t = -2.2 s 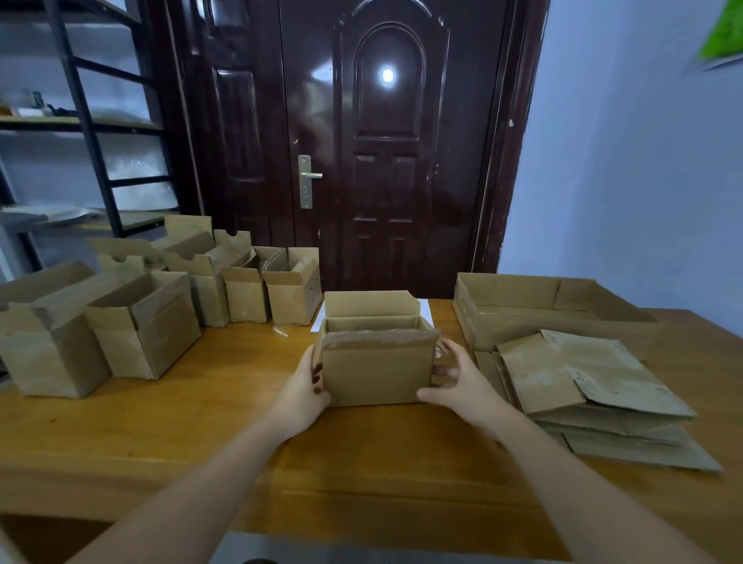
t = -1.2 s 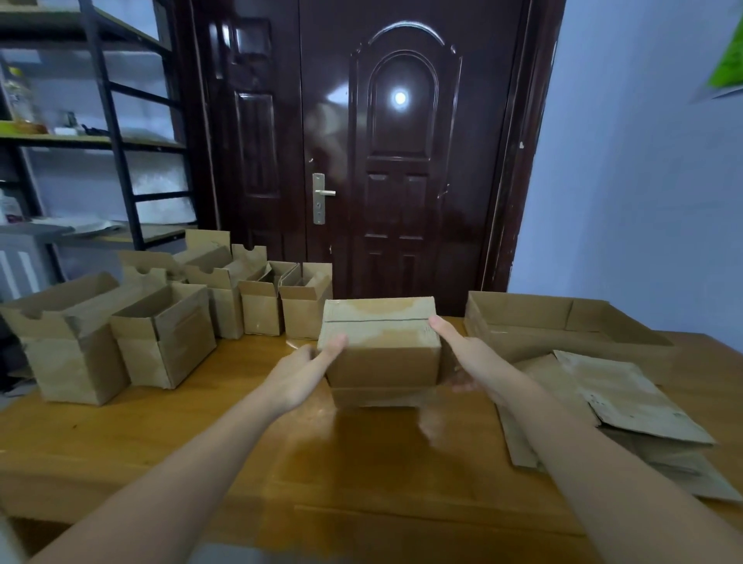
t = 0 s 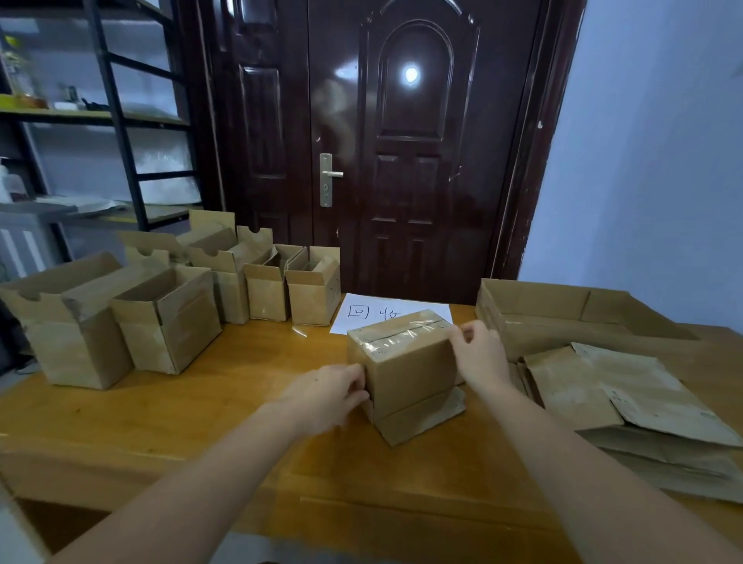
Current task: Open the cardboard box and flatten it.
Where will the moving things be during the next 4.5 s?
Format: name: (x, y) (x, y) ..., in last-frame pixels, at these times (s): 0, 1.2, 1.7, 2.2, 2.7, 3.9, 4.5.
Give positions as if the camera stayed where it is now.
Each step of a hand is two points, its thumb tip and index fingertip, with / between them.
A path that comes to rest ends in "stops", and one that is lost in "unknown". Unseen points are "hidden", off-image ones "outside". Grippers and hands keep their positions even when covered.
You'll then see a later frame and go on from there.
small brown cardboard box: (409, 370) (405, 387) stops
left hand: (368, 392)/(360, 392) (404, 400)/(406, 364) (405, 427)/(401, 368) (404, 412)/(401, 368) (401, 418)/(402, 369) (395, 427)/(400, 369) (397, 420)/(400, 372)
right hand: (446, 319)/(462, 325) (414, 437)/(417, 365) (413, 423)/(418, 366) (416, 415)/(418, 367) (416, 422)/(420, 367) (415, 415)/(421, 365) (412, 426)/(421, 367)

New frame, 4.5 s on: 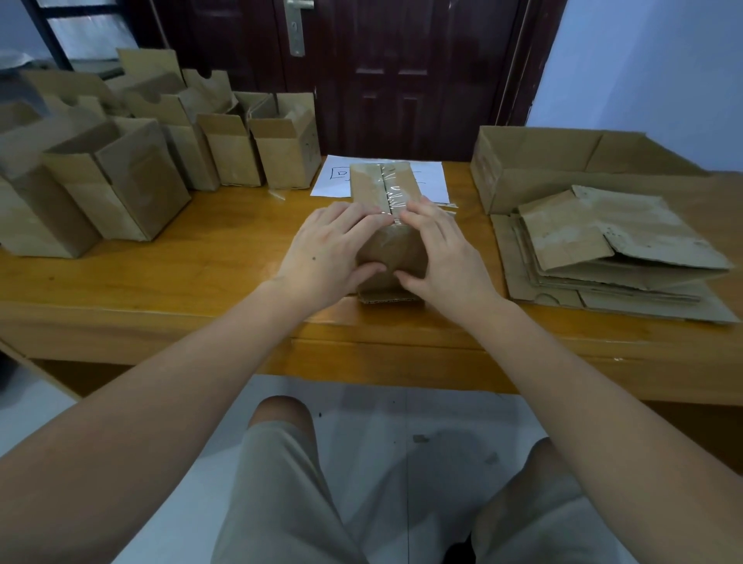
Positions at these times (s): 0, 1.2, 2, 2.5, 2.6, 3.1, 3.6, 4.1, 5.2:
left hand: (381, 266)/(383, 217) (384, 278)/(380, 218) (390, 273)/(380, 215) (375, 268)/(380, 237) (374, 264)/(375, 256) (380, 257)/(383, 258) (377, 255)/(382, 250) (380, 248)/(382, 246) (373, 225)/(379, 224)
right hand: (397, 272)/(406, 211) (399, 264)/(405, 213) (387, 262)/(391, 261) (387, 265)/(393, 266) (387, 263)/(392, 264) (399, 267)/(402, 254) (398, 256)/(403, 256) (406, 245)/(405, 243) (409, 223)/(401, 201)

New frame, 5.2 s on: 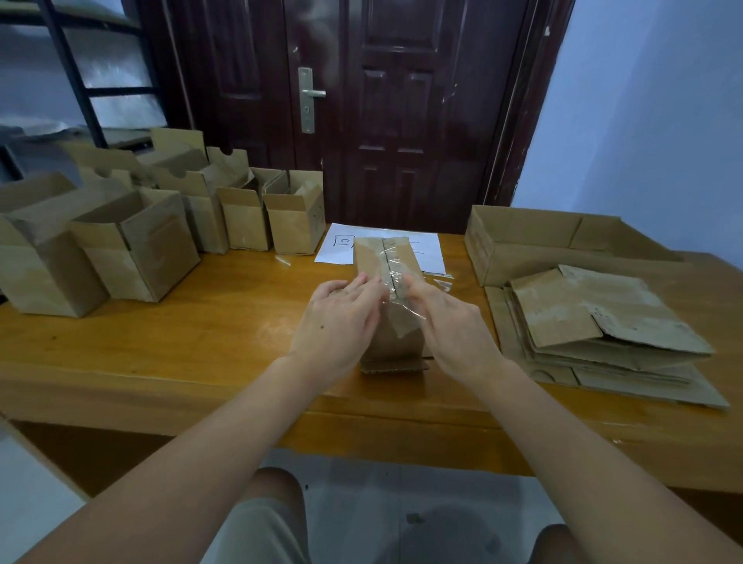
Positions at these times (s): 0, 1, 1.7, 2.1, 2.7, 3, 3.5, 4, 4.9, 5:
small brown cardboard box: (391, 302) (392, 306) (392, 305) (396, 297) (389, 319) (383, 334) (376, 352) (393, 355) stops
strip of clear packing tape: (395, 285) (392, 279) (394, 277) (400, 268) (368, 278) (368, 278) (368, 278) (384, 295) (394, 292) (397, 292)
left hand: (376, 301)/(382, 299) (380, 303)/(385, 291) (386, 310)/(384, 287) (406, 325)/(395, 283) (386, 322)/(361, 277) (340, 313)/(347, 262) (331, 261)/(331, 261) (375, 271)/(383, 251) (381, 263)/(371, 259) (388, 275)/(381, 256)
right hand: (411, 303)/(403, 280) (408, 305)/(405, 287) (407, 297)/(405, 286) (392, 326)/(386, 294) (404, 313)/(410, 281) (377, 290)/(385, 297) (359, 303)/(368, 274) (391, 263)/(386, 263) (395, 274)/(386, 257) (396, 271)/(394, 257)

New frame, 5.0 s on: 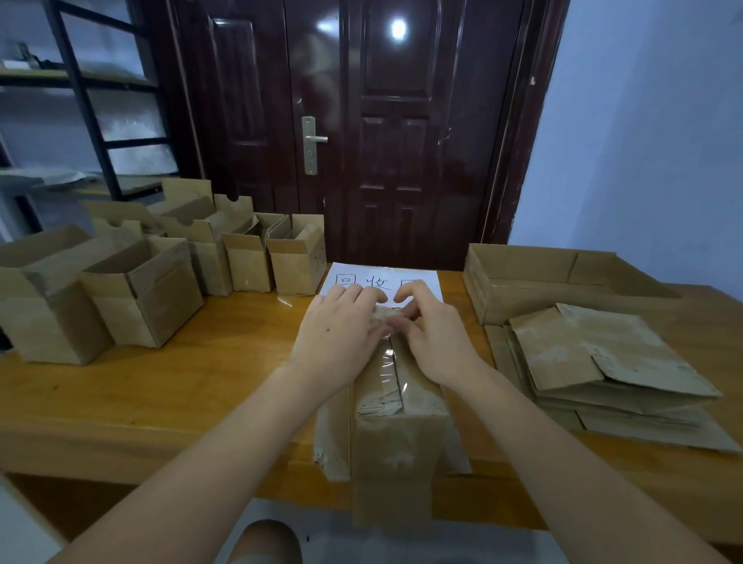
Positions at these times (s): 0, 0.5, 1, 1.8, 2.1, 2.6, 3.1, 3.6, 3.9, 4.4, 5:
small brown cardboard box: (395, 407) (397, 403) (403, 402) (400, 392) (403, 390) (408, 388) (406, 389) (408, 385) (408, 384) (408, 371) (409, 368)
strip of clear packing tape: (388, 355) (395, 356) (403, 363) (411, 358) (412, 365) (426, 391) (418, 422) (421, 447) (427, 457) (433, 450) (427, 459)
left hand: (386, 320)/(379, 301) (383, 316)/(376, 310) (390, 322)/(385, 328) (405, 333)/(403, 327) (410, 328)/(398, 345) (416, 361)/(410, 362) (408, 385)/(410, 378) (413, 410)/(408, 394) (408, 411)/(404, 408) (410, 403)/(400, 402) (413, 406)/(398, 406)
right hand: (393, 316)/(392, 303) (394, 322)/(393, 309) (407, 333)/(390, 317) (417, 337)/(411, 335) (412, 344)/(410, 318) (419, 355)/(415, 347) (418, 391)/(412, 370) (418, 412)/(423, 407) (422, 427)/(421, 404) (421, 431)/(417, 394) (424, 416)/(416, 391)

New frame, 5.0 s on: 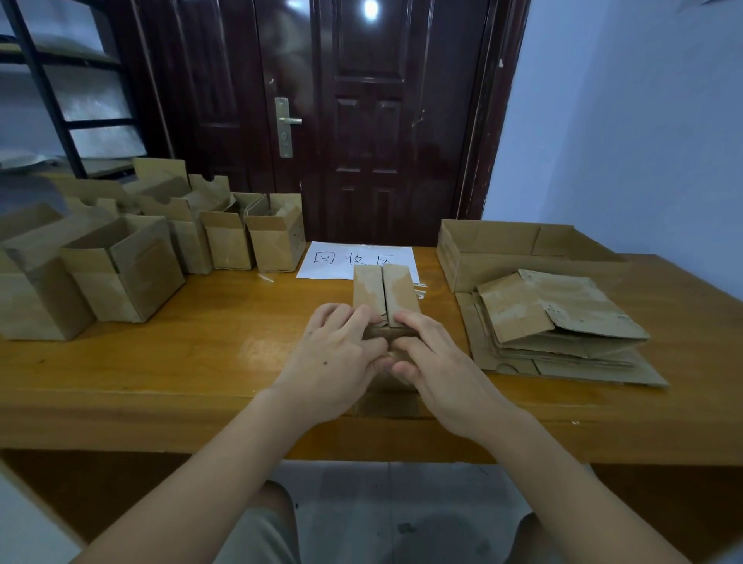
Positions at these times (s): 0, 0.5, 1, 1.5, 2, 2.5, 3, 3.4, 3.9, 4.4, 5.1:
small brown cardboard box: (387, 335) (388, 340) (375, 352) (375, 352) (388, 344) (371, 342) (396, 334) (402, 336) (399, 334) (400, 330) (388, 331)
strip of clear packing tape: (392, 357) (420, 289) (446, 229) (473, 252) hidden hidden hidden hidden hidden hidden hidden
left hand: (388, 354)/(375, 358) (417, 289)/(395, 286) (451, 227)/(427, 240) (449, 242)/(430, 231) (360, 251)/(382, 241) (316, 288)/(337, 251) (353, 327)/(347, 289) (379, 322)/(357, 292) (367, 352)/(382, 286) (364, 342)/(369, 271) (341, 356)/(370, 282)
right hand: (397, 360)/(391, 342) (415, 294)/(419, 267) (458, 243)/(455, 227) (492, 246)/(484, 239) (402, 253)/(397, 242) (410, 283)/(375, 270) (408, 267)/(395, 262) (419, 254)/(407, 250) (457, 285)/(426, 277) (470, 298)/(421, 283) (434, 330)/(454, 275)

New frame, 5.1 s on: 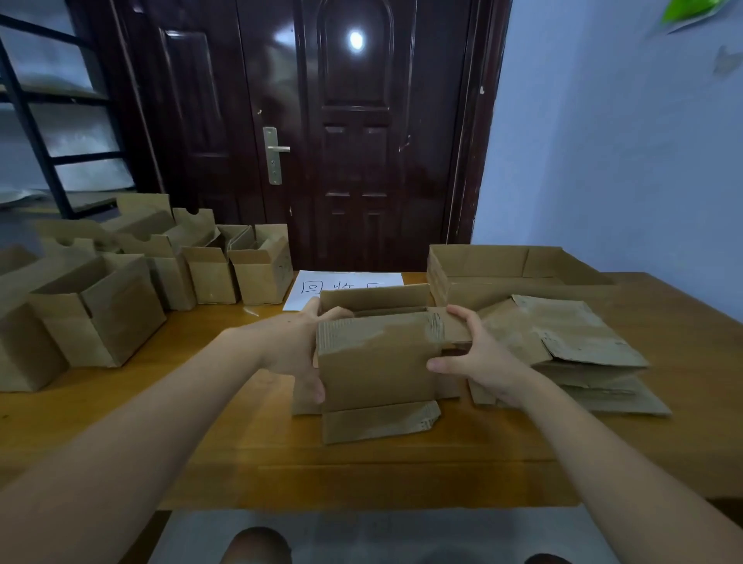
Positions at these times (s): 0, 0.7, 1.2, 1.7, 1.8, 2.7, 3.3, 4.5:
small brown cardboard box: (378, 363) (369, 358) (362, 347) (361, 385) (362, 385) (408, 326) (550, 338) (553, 352)
left hand: (325, 400)/(355, 318) (331, 350)/(276, 305) (322, 365)/(306, 293) (325, 405)/(310, 348) (324, 407)/(310, 352) (374, 349)/(350, 284) (527, 353)/(487, 301) (534, 371)/(511, 339)
right hand: (423, 369)/(441, 308) (426, 343)/(438, 317) (413, 357)/(414, 295) (399, 402)/(399, 339) (395, 403)/(400, 340) (450, 341)/(460, 273) (595, 357)/(598, 312) (579, 382)/(570, 335)

